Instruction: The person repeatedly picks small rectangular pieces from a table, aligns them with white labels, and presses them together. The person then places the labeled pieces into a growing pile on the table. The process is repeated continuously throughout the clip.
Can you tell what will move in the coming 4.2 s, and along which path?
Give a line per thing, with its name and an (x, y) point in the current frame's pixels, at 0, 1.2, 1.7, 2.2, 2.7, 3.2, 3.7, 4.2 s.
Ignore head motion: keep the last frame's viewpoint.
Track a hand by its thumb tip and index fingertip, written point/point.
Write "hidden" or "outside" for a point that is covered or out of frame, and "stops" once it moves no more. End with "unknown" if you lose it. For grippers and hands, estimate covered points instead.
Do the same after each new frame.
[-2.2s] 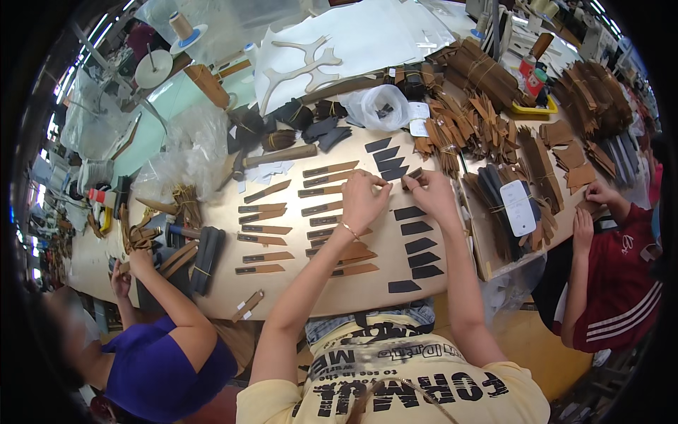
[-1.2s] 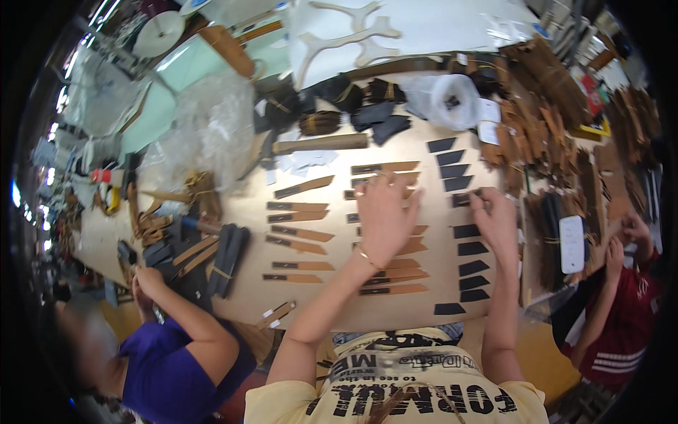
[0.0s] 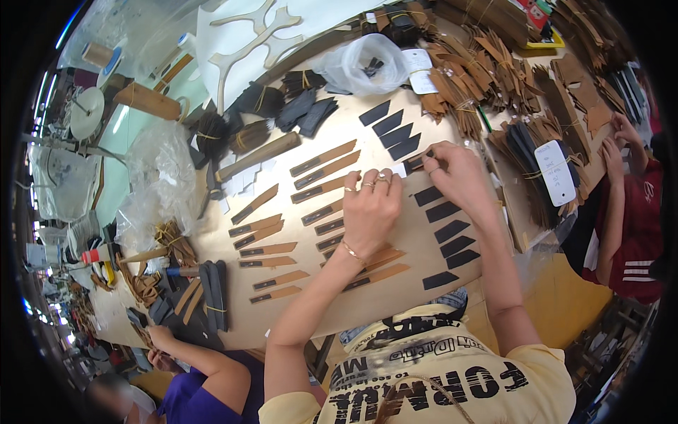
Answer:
brown leather strip: (421, 159) (417, 159) (413, 163) (407, 160) (336, 256) (282, 325) stops
brown leather strip: (275, 295) (275, 295) (275, 295) (275, 295) (275, 295) (275, 295) (275, 280) (368, 234)
small white paper label: (397, 171) (400, 172) (399, 166) (398, 160) (329, 258) (273, 333) hidden hidden
left hand: (390, 184)/(394, 175) (376, 176)/(391, 172) (379, 177)/(389, 171) (391, 183)/(397, 163) (414, 219)/(411, 208) (274, 328)/(259, 323) (293, 291)/(286, 275) (363, 258)/(364, 248)
right hand: (428, 158)/(436, 163) (426, 161)/(431, 167) (408, 190)/(412, 171) (424, 165)/(426, 151) (431, 209)/(432, 201) (319, 281)/(313, 276) (312, 290)/(298, 277) (439, 187)/(441, 171)

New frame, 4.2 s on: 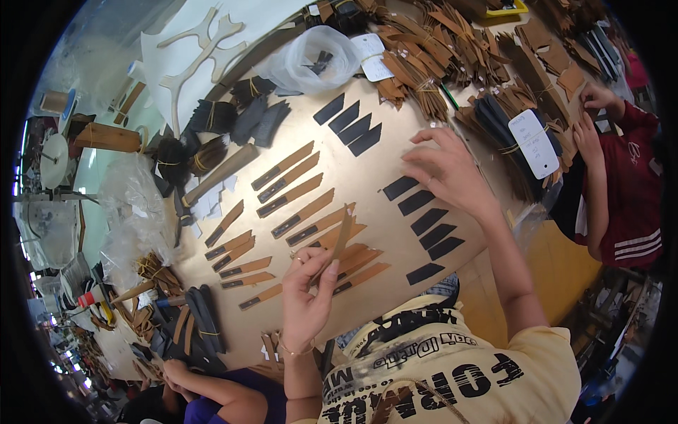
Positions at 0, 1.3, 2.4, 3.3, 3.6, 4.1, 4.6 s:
brown leather strip: (341, 238) (352, 193) (366, 167) (373, 160) stops
left hand: (340, 264)/(339, 254) (347, 198)/(349, 189) (352, 173)/(346, 170) (359, 179)/(359, 162) (358, 187)/(359, 168) stops
right hand: (410, 177)/(410, 159) (374, 179)/(377, 168) (378, 158)/(380, 134) (377, 158)/(384, 133) (391, 150)/(394, 122) (395, 148)/(403, 117) (395, 147)/(403, 120)

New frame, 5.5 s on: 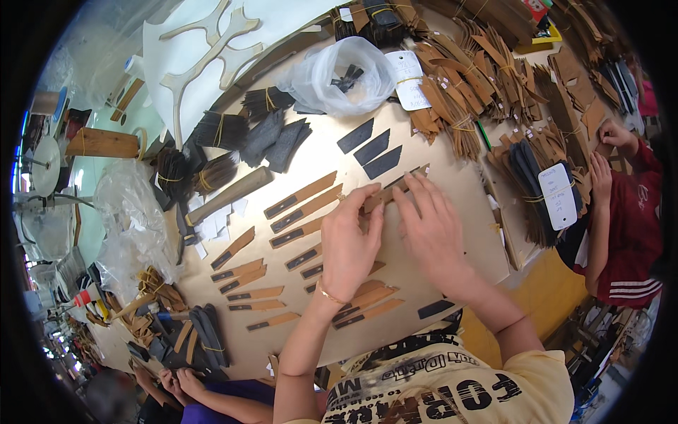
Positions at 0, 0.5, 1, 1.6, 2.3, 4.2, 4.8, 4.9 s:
brown leather strip: (392, 190) (396, 185) (407, 178) (404, 178) (403, 183) (397, 191) (392, 192) (400, 189)
small white paper label: hidden hidden hidden (353, 206) (382, 191) (380, 191) (380, 191) hidden
left hand: (380, 208)/(376, 188) (381, 205)/(382, 190) (272, 198)/(265, 191) (343, 215)/(344, 210) (380, 218)/(388, 198) (406, 220)/(407, 188) (406, 216)/(405, 188) (397, 209)/(393, 185)
right hand: (408, 214)/(396, 185) (403, 186)/(405, 181) (416, 180)/(418, 177) (406, 179)/(410, 177) (404, 200)/(397, 182) (426, 174)/(437, 159) (425, 188)/(415, 175) (427, 186)/(415, 171)

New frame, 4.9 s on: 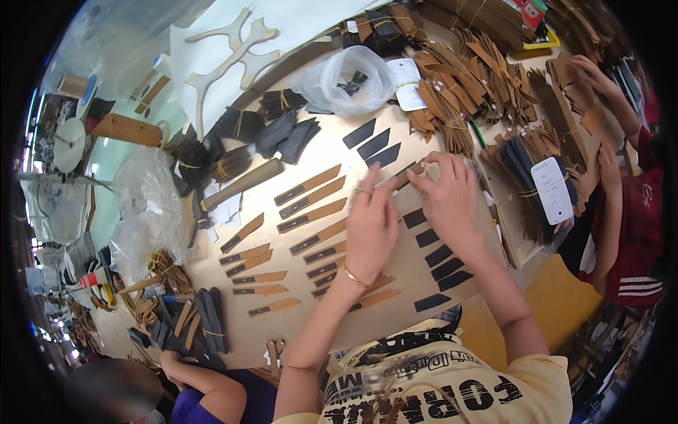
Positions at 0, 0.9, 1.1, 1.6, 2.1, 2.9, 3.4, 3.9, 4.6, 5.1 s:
brown leather strip: (398, 181) (292, 325) (276, 350) stops
brown leather strip: (274, 306) (274, 306) (274, 306) (270, 312) (378, 260) (402, 244) (354, 230) (404, 226) (397, 192) (394, 191)
black angled patch: (383, 156) (383, 156) (383, 156) (383, 156) (383, 156) (383, 156) (382, 165) (398, 184) stops
left hand: (397, 202)/(393, 181) (312, 324)/(299, 310) (293, 350)/(274, 338) (270, 322)/(251, 309) (360, 270)/(367, 258) (380, 262)/(381, 251) (337, 255)/(336, 242) (383, 237)/(388, 226) (382, 200)/(377, 202) (379, 202)/(374, 205)
right hand: (426, 182)/(414, 168) (385, 237)/(379, 217) (319, 291)/(315, 279) (289, 308)/(290, 301) (400, 246)/(386, 233) (431, 238)/(432, 196) (386, 194)/(382, 163) (437, 193)/(417, 176) (409, 188)/(414, 164) (407, 186)/(416, 160)

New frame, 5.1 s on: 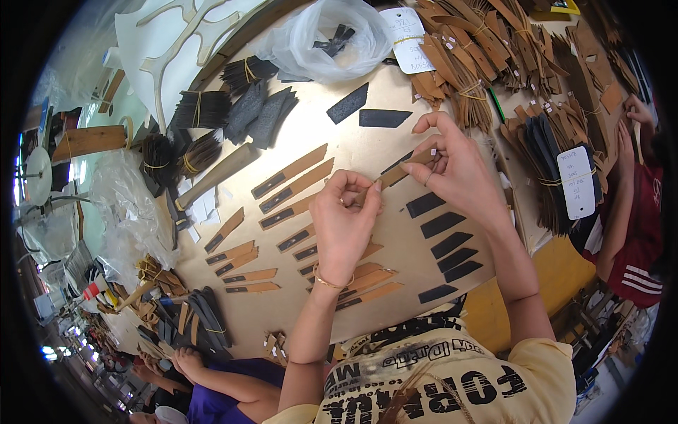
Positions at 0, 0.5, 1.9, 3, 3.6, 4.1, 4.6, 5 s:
brown leather strip: (395, 175) (395, 174) (402, 168) (409, 157) (408, 160) (409, 160) (408, 159) (403, 164)
left hand: (377, 183)/(370, 188) (378, 187)/(372, 185) (382, 202)/(382, 186) (386, 179)/(376, 164) (397, 181)/(392, 174) (392, 182)/(385, 180) (393, 185)/(389, 181) (382, 181)/(374, 181)
right hand: (410, 165)/(421, 134) (410, 166)/(422, 132) (424, 153)/(443, 124) (407, 172)/(408, 163) (416, 173)/(416, 173) (417, 170)/(417, 173) (416, 168)/(415, 171) (422, 174)/(415, 165)

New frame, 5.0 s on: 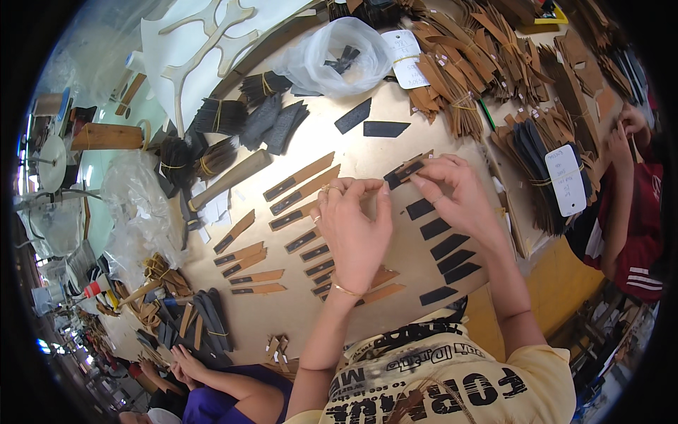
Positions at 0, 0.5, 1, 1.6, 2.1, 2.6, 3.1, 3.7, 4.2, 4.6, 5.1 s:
brown leather strip: (403, 170) (395, 180) (393, 181) (395, 178) (401, 172) (405, 168) (405, 167) (414, 162) (417, 159) (408, 164) (411, 162)
black angled patch: (392, 180) (392, 180) (392, 180) (392, 180) hidden hidden hidden hidden (409, 169) (398, 175) (400, 173)
left hand: (384, 186)/(377, 187) (383, 184)/(368, 190) (375, 188)/(365, 195) (378, 187)/(367, 194) (390, 179)/(382, 183) (395, 184)/(388, 183) (391, 187)/(385, 186) (397, 181)/(389, 182) (213, 224)/(206, 227) stops
right hand: (420, 179)/(413, 172) (435, 203)/(407, 172) (440, 203)/(407, 172) (403, 204)/(391, 179) (396, 189)/(400, 174) (408, 173)/(416, 182) (410, 171)/(422, 180) (422, 161)/(430, 173) (423, 158)/(429, 170) (410, 166)/(427, 179) (414, 165)/(427, 175)

